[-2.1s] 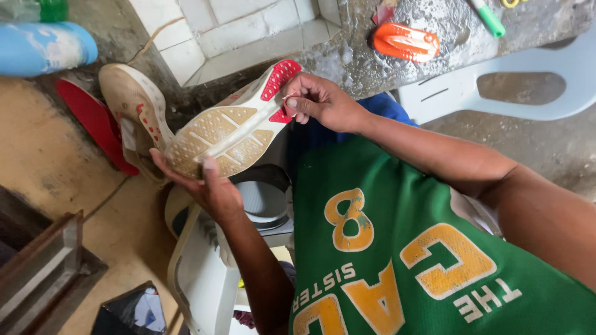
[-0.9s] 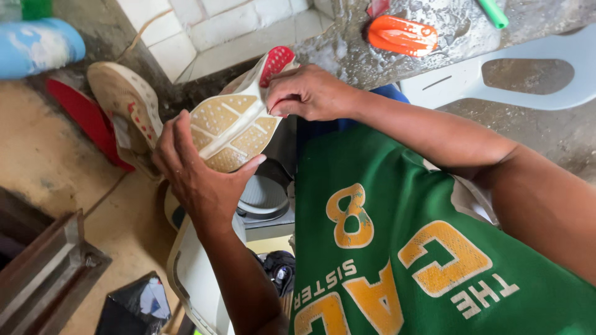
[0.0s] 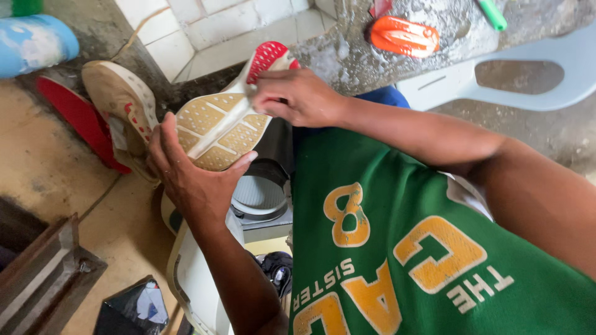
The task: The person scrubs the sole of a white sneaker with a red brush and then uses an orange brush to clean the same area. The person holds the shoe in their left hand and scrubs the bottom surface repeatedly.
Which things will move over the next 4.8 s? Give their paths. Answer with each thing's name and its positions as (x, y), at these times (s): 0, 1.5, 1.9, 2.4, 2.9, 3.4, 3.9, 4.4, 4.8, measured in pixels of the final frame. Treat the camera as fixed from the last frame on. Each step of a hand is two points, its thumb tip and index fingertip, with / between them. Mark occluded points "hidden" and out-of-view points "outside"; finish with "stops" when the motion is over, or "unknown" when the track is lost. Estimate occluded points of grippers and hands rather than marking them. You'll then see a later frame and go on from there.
white and beige sneaker with red heel tread: (233, 115) (252, 118) (250, 119) (237, 117) stops
small red scrubbing piece: hidden (287, 107) (272, 97) (259, 106) (263, 106) (259, 98) (253, 94) (246, 90) (256, 93)
left hand: (253, 155)/(168, 113) (274, 161)/(191, 135) (272, 163)/(191, 128) (259, 156)/(176, 122) (255, 161)/(173, 124) (256, 164)/(179, 128) (255, 165)/(179, 125) (257, 163)/(176, 125) (259, 163)/(178, 131)
right hand: (264, 111)/(265, 105) (286, 101)/(289, 101) (272, 103)/(268, 96) (265, 115)/(266, 111) (267, 113)/(266, 107) (254, 94)/(253, 89) (258, 95)/(262, 91) (242, 89)/(240, 83) (259, 82)/(263, 84)

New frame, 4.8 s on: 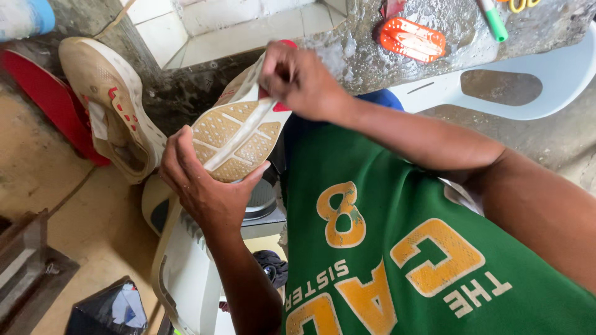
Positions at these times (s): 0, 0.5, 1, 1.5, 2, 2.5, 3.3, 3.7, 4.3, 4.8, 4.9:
white and beige sneaker with red heel tread: (244, 119) (247, 122) (245, 126) (243, 121) (238, 120) (239, 119) (238, 117) (243, 117) (237, 118) (231, 118) (231, 116)
small red scrubbing piece: (264, 90) (265, 85) (261, 99) (258, 96) (258, 87) (257, 93) (255, 87) (279, 46) (271, 84) (288, 81) (282, 73)
left hand: (265, 163)/(185, 128) (267, 165)/(189, 130) (264, 166)/(189, 127) (261, 163)/(183, 122) (259, 160)/(176, 121) (260, 158)/(176, 123) (263, 158)/(175, 123) (259, 163)/(175, 122) (256, 156)/(171, 107) (254, 151)/(164, 120) (253, 153)/(164, 120)
right hand: (268, 80)/(273, 81) (268, 70)/(264, 76) (256, 96)/(260, 94) (253, 94)/(259, 87) (258, 75)/(264, 75) (258, 81)/(266, 81) (256, 74)/(264, 73) (276, 31)/(269, 28) (268, 91)/(262, 82) (273, 92)/(277, 66) (273, 85)/(276, 65)

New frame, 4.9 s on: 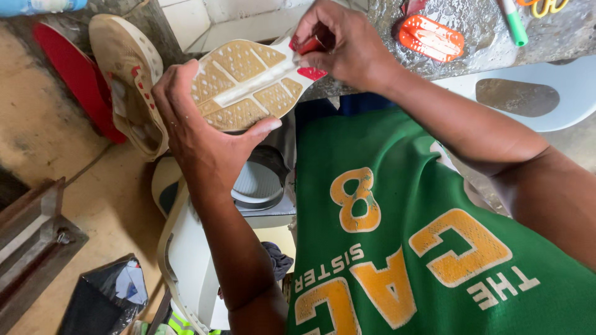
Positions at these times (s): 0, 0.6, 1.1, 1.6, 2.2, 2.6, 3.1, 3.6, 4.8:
white and beige sneaker with red heel tread: (257, 80) (255, 74) (251, 84) (260, 74) (258, 83) (266, 77) (263, 84) (255, 93) (260, 93)
small red scrubbing piece: (309, 47) (266, 73) hidden hidden (257, 74) (267, 71) (279, 66) (258, 82) (256, 79)
left hand: (274, 123)/(193, 73) (277, 114)/(202, 50) (278, 116)/(208, 42) (276, 115)/(206, 45) (274, 117)/(207, 52) (275, 119)/(211, 56) (279, 122)/(210, 61) (288, 124)/(215, 57) (294, 128)/(220, 70)
right hand: (299, 59)/(304, 37) (270, 78)/(263, 66) (252, 85)/(257, 71) (276, 68)/(276, 60) (270, 73)/(267, 65) (275, 70)/(274, 68) (274, 60)/(281, 58) (255, 74)/(257, 74) (249, 76)/(253, 71)

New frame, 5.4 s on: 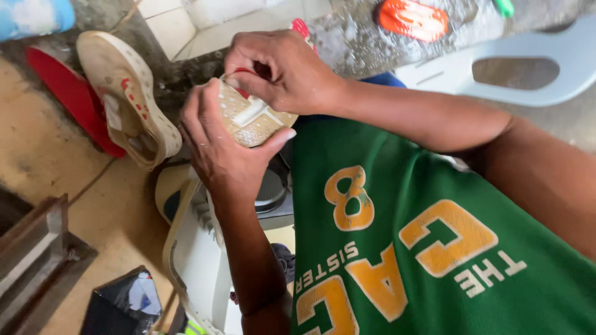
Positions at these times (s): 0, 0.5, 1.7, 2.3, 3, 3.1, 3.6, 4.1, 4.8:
white and beige sneaker with red heel tread: (255, 100) (251, 100) (253, 95) (253, 88) (257, 79) (259, 87) (258, 89) (258, 95) (253, 98)
small red scrubbing piece: (242, 84) (249, 97) (256, 89) (261, 108) (275, 119) (276, 120) (274, 118) (298, 70) (285, 95)
left hand: (290, 130)/(212, 80) (289, 135)/(211, 83) (281, 136)/(199, 85) (281, 136)/(196, 84) (280, 130)/(194, 76) (285, 136)/(201, 78) (286, 140)/(203, 82) (281, 144)/(199, 89) (277, 146)/(193, 90)
right hand: (238, 80)/(239, 75) (248, 88)/(248, 88) (250, 84)/(254, 80) (257, 103)/(257, 98) (265, 109)/(264, 103) (277, 123)/(275, 117) (269, 113)/(268, 110) (292, 58)/(294, 60) (282, 97)/(280, 90)

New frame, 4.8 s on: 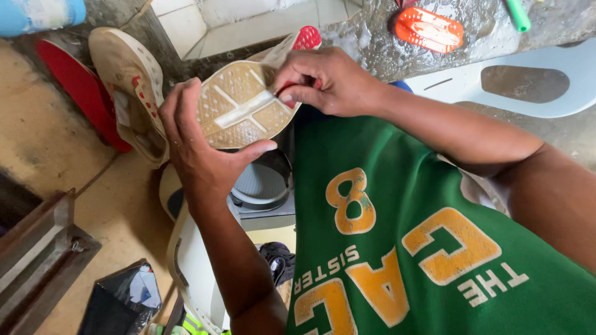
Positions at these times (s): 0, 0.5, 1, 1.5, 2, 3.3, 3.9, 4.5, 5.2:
white and beige sneaker with red heel tread: (255, 97) (253, 104) (250, 103) (256, 106) (247, 101) (282, 95) (298, 91) (311, 92) (310, 94)
small red scrubbing piece: (287, 95) (252, 101) hidden hidden hidden (317, 108) (317, 112) hidden hidden
left hand: (278, 145)/(195, 87) (283, 141)/(202, 53) (278, 142)/(195, 53) (278, 139)/(194, 53) (280, 145)/(195, 60) (308, 144)/(243, 110) (321, 147)/(276, 108) (341, 141)/(293, 107) (340, 136)/(293, 106)
right hand: (285, 96)/(282, 89) (250, 102)/(250, 92) (246, 102)/(248, 92) (242, 108)/(240, 92) (266, 116)/(264, 102) (318, 94)/(322, 95) (316, 107)/(322, 106) (330, 118)/(337, 111) (329, 128)/(338, 126)

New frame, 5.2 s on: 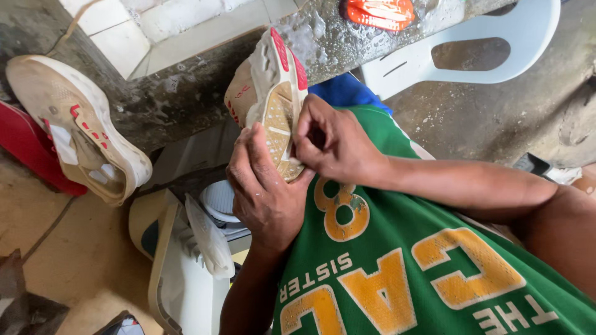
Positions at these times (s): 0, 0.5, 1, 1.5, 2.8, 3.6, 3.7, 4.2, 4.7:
white and beige sneaker with red heel tread: (270, 107) (277, 113) (272, 111) (251, 123) (208, 100) (198, 106) (190, 104) (202, 113) (197, 110)
small red scrubbing piece: hidden (313, 69) (311, 39) (287, 44) (247, 56) (250, 51) (228, 62) (255, 53) (244, 48)
left hand: (309, 146)/(253, 124) (315, 161)/(254, 146) (306, 167)/(245, 154) (275, 184)/(199, 169) (223, 156)/(132, 99) (205, 163)/(113, 111) (206, 161)/(113, 104) (210, 171)/(123, 115) (203, 168)/(112, 114)
right hand: (296, 140)/(305, 137) (312, 45)/(323, 50) (315, 19)/(321, 17) (287, 24)/(294, 24) (252, 58)/(245, 51) (249, 49)/(242, 46) (236, 61)/(233, 56) (251, 55)/(246, 52) (250, 49)/(247, 43)

